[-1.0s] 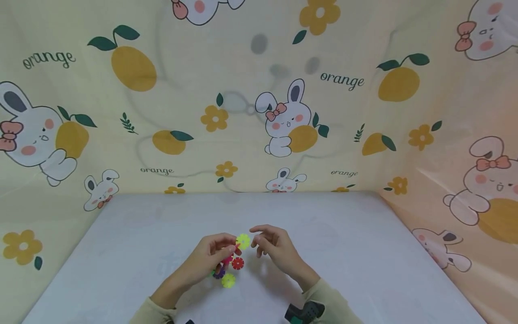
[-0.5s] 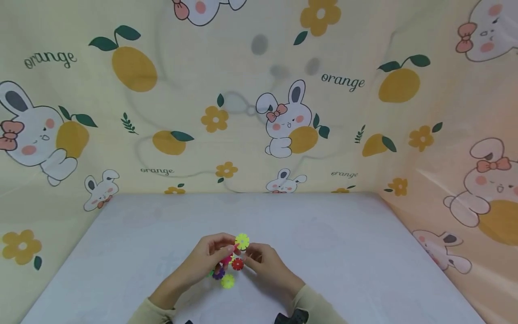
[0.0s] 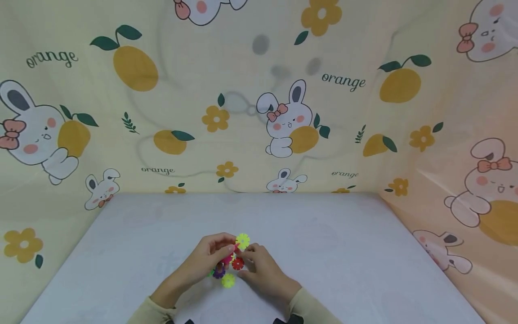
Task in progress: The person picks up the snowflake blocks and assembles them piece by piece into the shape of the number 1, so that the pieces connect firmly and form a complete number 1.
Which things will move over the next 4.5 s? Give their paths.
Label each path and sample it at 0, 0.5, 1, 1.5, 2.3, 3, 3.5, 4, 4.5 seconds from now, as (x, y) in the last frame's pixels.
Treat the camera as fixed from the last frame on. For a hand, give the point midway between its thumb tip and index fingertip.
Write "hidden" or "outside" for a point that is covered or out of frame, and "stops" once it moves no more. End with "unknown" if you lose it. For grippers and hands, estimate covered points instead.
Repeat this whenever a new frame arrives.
red snowflake block: (238, 263) (234, 268) (234, 270) (241, 262) (252, 240) (251, 236) (249, 238) stops
left hand: (243, 244) (240, 242) (239, 242) (239, 234) (241, 239) (244, 247) stops
right hand: (241, 265) (239, 268) (240, 270) (243, 258) (254, 237) (253, 235) (251, 238) (251, 238) (249, 242)

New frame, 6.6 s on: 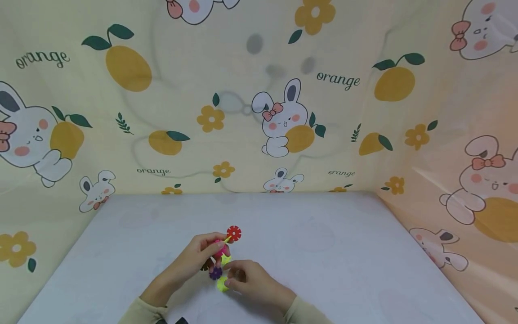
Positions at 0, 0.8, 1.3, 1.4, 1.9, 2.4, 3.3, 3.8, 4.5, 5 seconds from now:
multicolored snowflake block chain: (220, 250) (221, 251) (219, 253) (219, 255) (213, 265) (212, 265) (212, 267) (214, 270) stops
red snowflake block: (234, 233) (235, 235) (235, 237) (234, 239) (231, 238) (225, 235) (229, 241) (233, 246) (236, 250) (235, 253)
yellow snowflake block: (222, 283) (225, 286) (228, 287) (229, 287) (235, 273) (245, 251) (249, 242) (248, 240) (246, 243) (244, 245)
left hand: (234, 243) (235, 243) (234, 243) (234, 245) (234, 246) (231, 244) (237, 243) (241, 250) (243, 254) (242, 257)
right hand: (229, 277) (227, 287) (229, 287) (230, 287) (237, 272) (248, 249) (251, 240) (251, 237) (248, 240) (246, 242)

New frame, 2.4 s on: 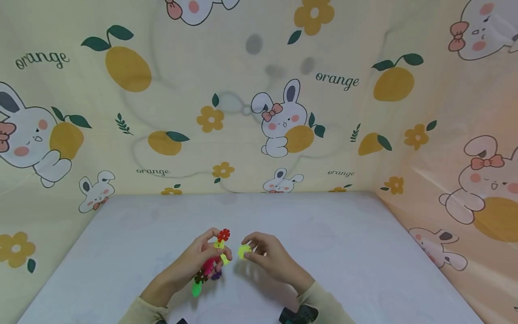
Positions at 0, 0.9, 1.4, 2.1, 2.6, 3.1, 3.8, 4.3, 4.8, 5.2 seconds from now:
red snowflake block: (224, 235) (228, 241) (233, 246) (236, 250) (234, 253) (233, 250) (232, 248) (228, 244) (220, 236) (219, 235)
yellow snowflake block: (244, 251) (248, 242) (247, 240) (245, 243) (243, 245) (242, 244) (240, 242) (234, 237) (226, 229) (225, 228)
left hand: (231, 244) (237, 243) (241, 250) (242, 254) (242, 257) (240, 254) (240, 253) (234, 247) (226, 238) (226, 237)
right hand: (248, 249) (251, 240) (251, 237) (248, 240) (245, 242) (244, 243) (242, 240) (248, 234) (240, 247) (229, 256)

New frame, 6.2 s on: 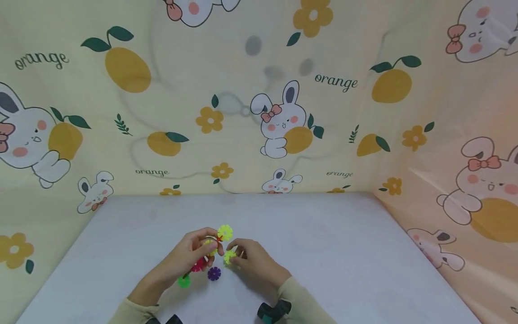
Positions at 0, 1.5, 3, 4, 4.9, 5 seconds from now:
red snowflake block: (219, 239) (217, 247) (217, 252) (215, 254) (212, 252) (210, 250)
yellow snowflake block: (225, 232) (224, 237) (223, 241) (222, 243) (219, 241) (217, 239)
yellow snowflake block: (230, 257) (236, 229) (232, 234) (230, 236) (227, 234) (224, 231)
right hand: (232, 255) (239, 227) (234, 232) (231, 234) (232, 229) (233, 228)

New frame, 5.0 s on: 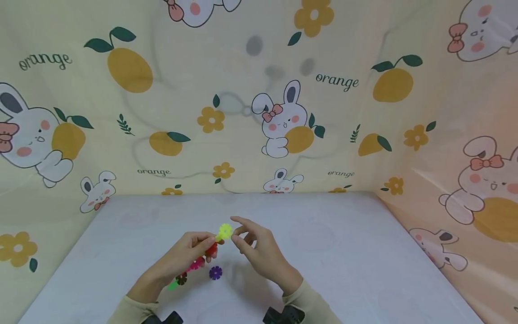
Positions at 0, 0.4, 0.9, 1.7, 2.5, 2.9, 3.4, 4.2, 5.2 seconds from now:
yellow snowflake block: (226, 230) (218, 224) (217, 223) (217, 224) (218, 222) (220, 223) (212, 224) (216, 229) (220, 237)
purple snowflake block: (215, 273) (215, 273) (215, 273) (216, 275) (223, 260) (229, 246) (232, 237) (236, 227) (233, 229)
left hand: (225, 241) (220, 235) (219, 234) (219, 234) (222, 233) (223, 231) (222, 231) (225, 234) (227, 237)
right hand: (235, 227) (232, 235) (220, 265) (220, 276) (227, 261) (232, 248) (235, 237) (240, 227) (235, 229)

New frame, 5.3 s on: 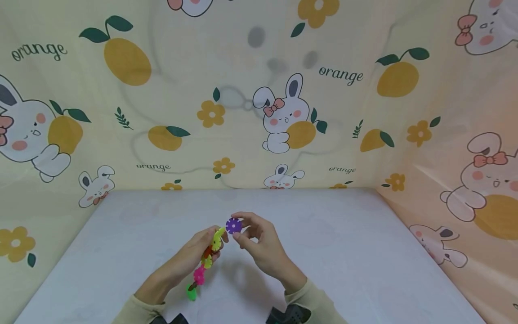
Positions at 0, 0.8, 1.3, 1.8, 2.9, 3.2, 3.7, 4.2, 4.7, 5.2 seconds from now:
multicolored snowflake block chain: (207, 260) (209, 262) (207, 261) (206, 261) (209, 261) (210, 264) (219, 258) (233, 245) (239, 242) (242, 245)
red snowflake block: (210, 251) hidden hidden hidden (214, 254) (215, 257) (223, 250) (238, 235) (243, 232) (246, 235)
yellow snowflake block: (216, 244) (220, 246) (218, 246) (218, 246) (221, 246) (222, 248) (228, 240) (245, 226) (249, 223) (250, 226)
yellow snowflake block: (220, 233) (224, 236) (223, 236) (223, 235) (224, 235) (227, 237) (235, 231) (252, 217) (256, 214) (256, 217)
purple snowflake block: (234, 226) (233, 226) (232, 227) (231, 228) (231, 226) (233, 230) (242, 222) (258, 209) stops
left hand: (228, 233) (231, 237) (230, 237) (230, 239) (231, 238) (234, 240) (232, 236) (233, 250) (233, 258) (236, 263)
right hand: (236, 225) (236, 226) (236, 226) (236, 227) (233, 225) (232, 234) (241, 227) (257, 214) (263, 211) (263, 212)

